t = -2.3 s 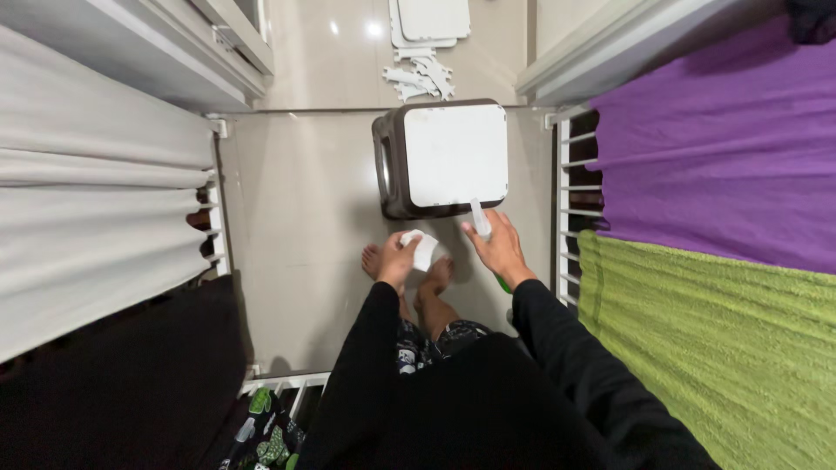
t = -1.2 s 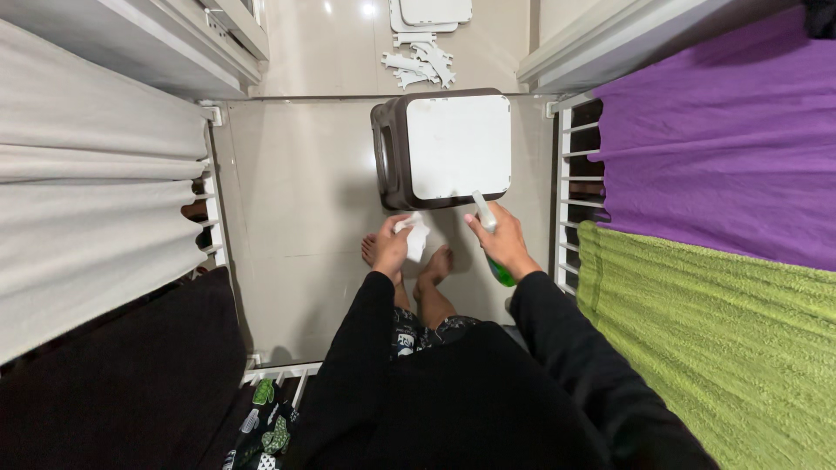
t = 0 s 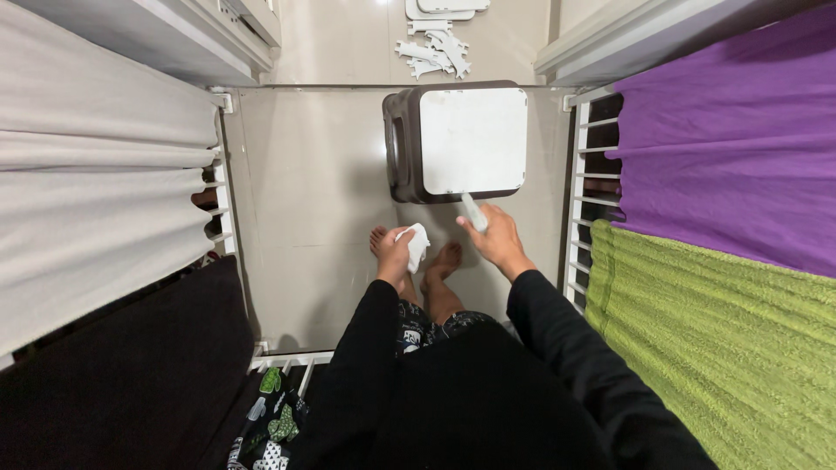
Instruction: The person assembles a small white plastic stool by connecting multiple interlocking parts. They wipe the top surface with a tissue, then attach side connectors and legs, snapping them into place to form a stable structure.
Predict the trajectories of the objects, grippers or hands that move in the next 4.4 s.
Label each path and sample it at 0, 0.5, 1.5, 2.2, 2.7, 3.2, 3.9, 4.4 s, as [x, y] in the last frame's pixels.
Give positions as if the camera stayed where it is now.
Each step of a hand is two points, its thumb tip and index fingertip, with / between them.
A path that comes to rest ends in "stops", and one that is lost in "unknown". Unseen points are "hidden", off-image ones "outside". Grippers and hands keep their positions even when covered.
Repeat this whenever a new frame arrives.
green spray bottle: [486, 235] [510, 264] [527, 190] [512, 195] [502, 187] stops
crumpled white tissue: [415, 245] [401, 241] [490, 256] [514, 235] [519, 217] [455, 132] [426, 124] [398, 148]
white square plastic panel: [473, 140] [473, 140] [473, 140] [473, 140] [473, 140] [473, 140] [428, 136] [429, 134]
left hand: [410, 231]/[411, 228] [397, 225]/[399, 225] [497, 249]/[491, 249] [521, 228]/[512, 231] [510, 222]/[506, 216] [386, 172]/[373, 167] [381, 165]/[379, 167] [383, 166]/[381, 167]
right hand: [459, 219]/[473, 217] [484, 226]/[500, 226] [543, 193]/[549, 186] [524, 196]/[530, 185] [523, 223]/[523, 202] [456, 147]/[455, 132] [426, 132]/[423, 123] [401, 158]/[394, 151]

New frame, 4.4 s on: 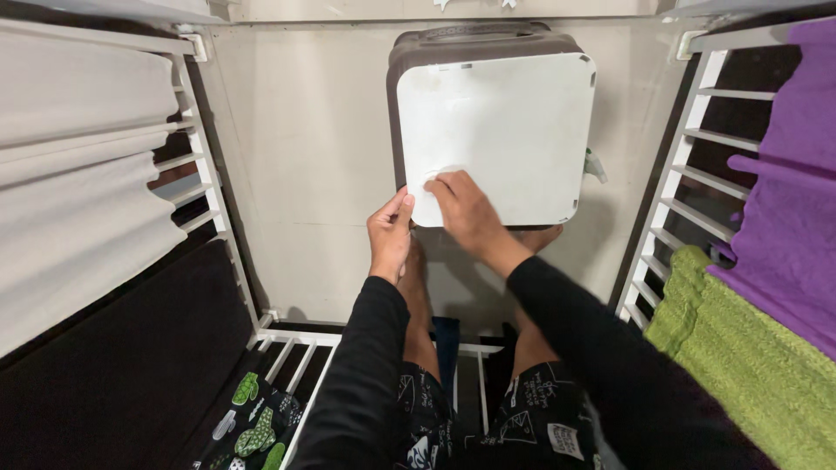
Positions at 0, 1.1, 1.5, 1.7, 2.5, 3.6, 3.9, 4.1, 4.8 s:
crumpled white tissue: [436, 180] [424, 135] [449, 99] [428, 87] [456, 120] [488, 205] [623, 136] [511, 210] [479, 220]
white square plastic panel: [494, 140] [504, 145] [513, 164] [513, 153] [485, 123] [483, 117] [487, 126] [492, 136] [485, 140]
left hand: [413, 197]/[412, 188] [418, 203]/[417, 195] [421, 218]/[424, 210] [423, 211]/[425, 203] [409, 197]/[416, 188] [417, 204]/[424, 196] [430, 218]/[437, 210] [440, 228]/[445, 228] [444, 231]/[446, 231]
right hand: [441, 198]/[430, 186] [435, 152]/[422, 142] [460, 131]/[449, 117] [438, 112]/[427, 102] [461, 125]/[447, 115] [492, 219]/[482, 207] [601, 165]/[593, 147] [517, 221]/[508, 206] [487, 239]/[476, 221]

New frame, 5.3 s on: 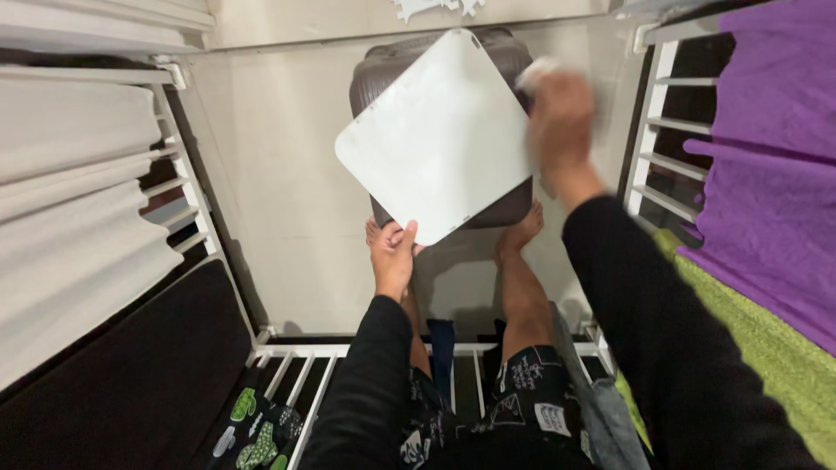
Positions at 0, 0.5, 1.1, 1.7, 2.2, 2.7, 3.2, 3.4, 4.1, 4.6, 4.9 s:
crumpled white tissue: [537, 73] [520, 62] [459, 120] [425, 162] [379, 177] [485, 23] [413, 107] [493, 29] [365, 150] [435, 103] [432, 142]
white square plastic panel: [440, 137] [438, 131] [438, 131] [449, 151] [463, 136] [457, 140] [465, 144] stops
left hand: [411, 220]/[413, 219] [407, 220]/[410, 220] [388, 194]/[392, 198] [380, 194]/[385, 192] [385, 192]/[382, 181] [386, 192]/[382, 185] [387, 187]/[379, 177] [386, 192]/[374, 180] [392, 195]/[380, 177] [391, 197]/[377, 189] [390, 200]/[376, 192]
right hand: [542, 103]/[531, 86] [525, 85]/[516, 73] [471, 134]/[457, 124] [434, 172]/[422, 159] [393, 198]/[379, 182] [481, 39]/[480, 25] [424, 122]/[414, 111] [492, 50]/[485, 38] [377, 174]/[360, 155] [443, 112]/[440, 104] [440, 157]/[431, 149]

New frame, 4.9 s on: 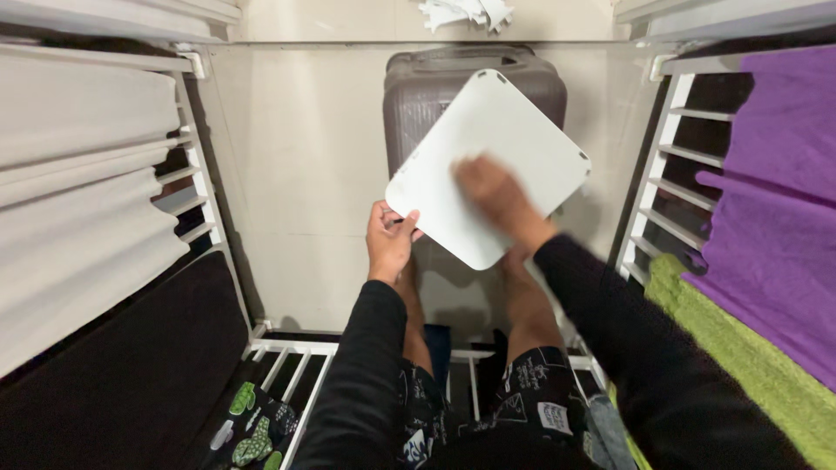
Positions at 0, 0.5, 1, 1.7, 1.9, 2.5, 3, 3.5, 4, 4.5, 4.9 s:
crumpled white tissue: [462, 162] [477, 154] [540, 164] [544, 121] [567, 158] [523, 235] [463, 235] [461, 64] [416, 195] [461, 330] [468, 438]
white square plastic panel: [487, 168] [474, 176] [482, 178] [482, 178] [482, 178] [478, 180] [465, 171] [471, 165] [473, 161] [493, 122] [493, 122]
left hand: [414, 213]/[400, 204] [429, 225]/[385, 211] [471, 228]/[442, 166] [473, 229]/[442, 167] [472, 229]/[441, 167] [431, 207]/[396, 176] [382, 228]/[382, 216] [385, 227]/[390, 221] [387, 227]/[391, 223] [411, 297]/[415, 278] outside
right hand: [468, 177]/[461, 168] [480, 175]/[472, 161] [549, 181]/[544, 167] [552, 145]/[545, 133] [570, 179]/[565, 169] [527, 257]/[523, 245] [456, 248]/[455, 235] [459, 94]/[448, 79] [424, 212]/[410, 201] [488, 357]/[471, 315] outside

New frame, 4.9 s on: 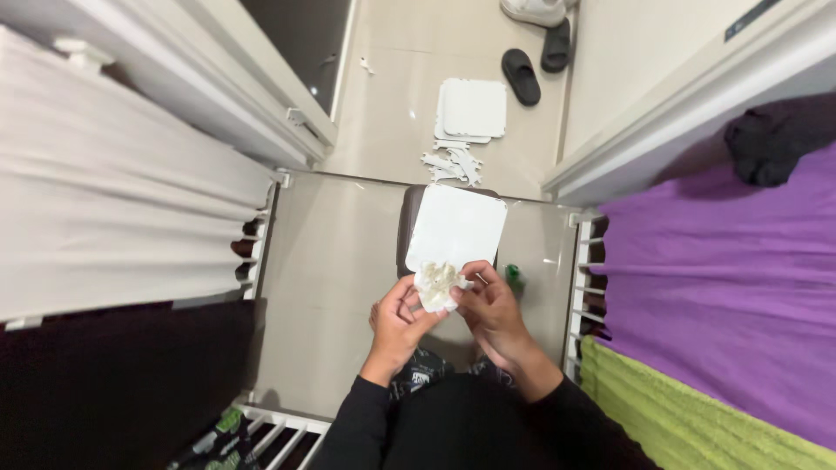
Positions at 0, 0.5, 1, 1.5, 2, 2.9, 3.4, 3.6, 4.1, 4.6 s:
crumpled white tissue: [439, 286] [343, 307] [296, 229] [339, 125] [400, 32] [411, 111] [384, 81] stops
white plastic stool leg: hidden hidden hidden hidden hidden [463, 115] [463, 115] [463, 115] [444, 121] [481, 16]
left hand: [440, 309]/[432, 279] [342, 320]/[346, 302] [295, 235]/[299, 233] [332, 135]/[337, 138] [384, 48]/[389, 51] [413, 114]/[404, 114] [408, 134]/[404, 139] [404, 136]/[401, 138] [408, 133]/[405, 137] [434, 74]/[434, 78]
right hand: [453, 289]/[457, 276] [353, 317]/[359, 310] [308, 239]/[315, 240] [345, 133]/[349, 136] [399, 45]/[404, 43] [427, 131]/[428, 131] [441, 158]/[440, 162] [449, 159]/[446, 170] [433, 145]/[435, 148] [436, 73]/[452, 71]

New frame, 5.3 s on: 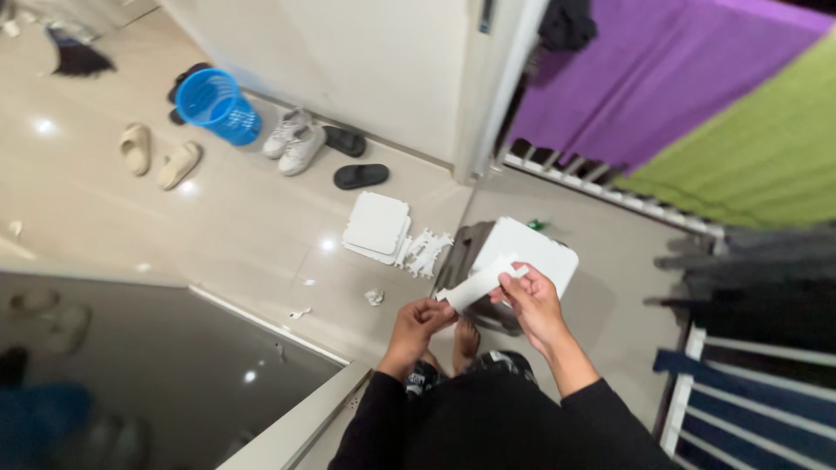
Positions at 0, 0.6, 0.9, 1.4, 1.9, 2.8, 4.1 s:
white square plastic panel: [526, 265] [526, 265] [526, 265] [526, 265] [526, 265] [526, 265] [573, 271]
white plastic stool leg: [479, 283] [580, 319] [621, 369] [672, 351] [660, 355] [607, 398] [563, 321]
left hand: [448, 311]/[450, 311] [523, 338]/[526, 338] [551, 356]/[555, 359] [574, 342]/[580, 336] [601, 389]/[601, 376] [585, 386]/[583, 388] [551, 324]/[538, 322]
right hand: [506, 276]/[505, 269] [578, 338]/[587, 318] [635, 362]/[682, 346] [628, 372]/[606, 371] [634, 379]/[624, 362] [612, 389]/[609, 388] [621, 279]/[628, 267]

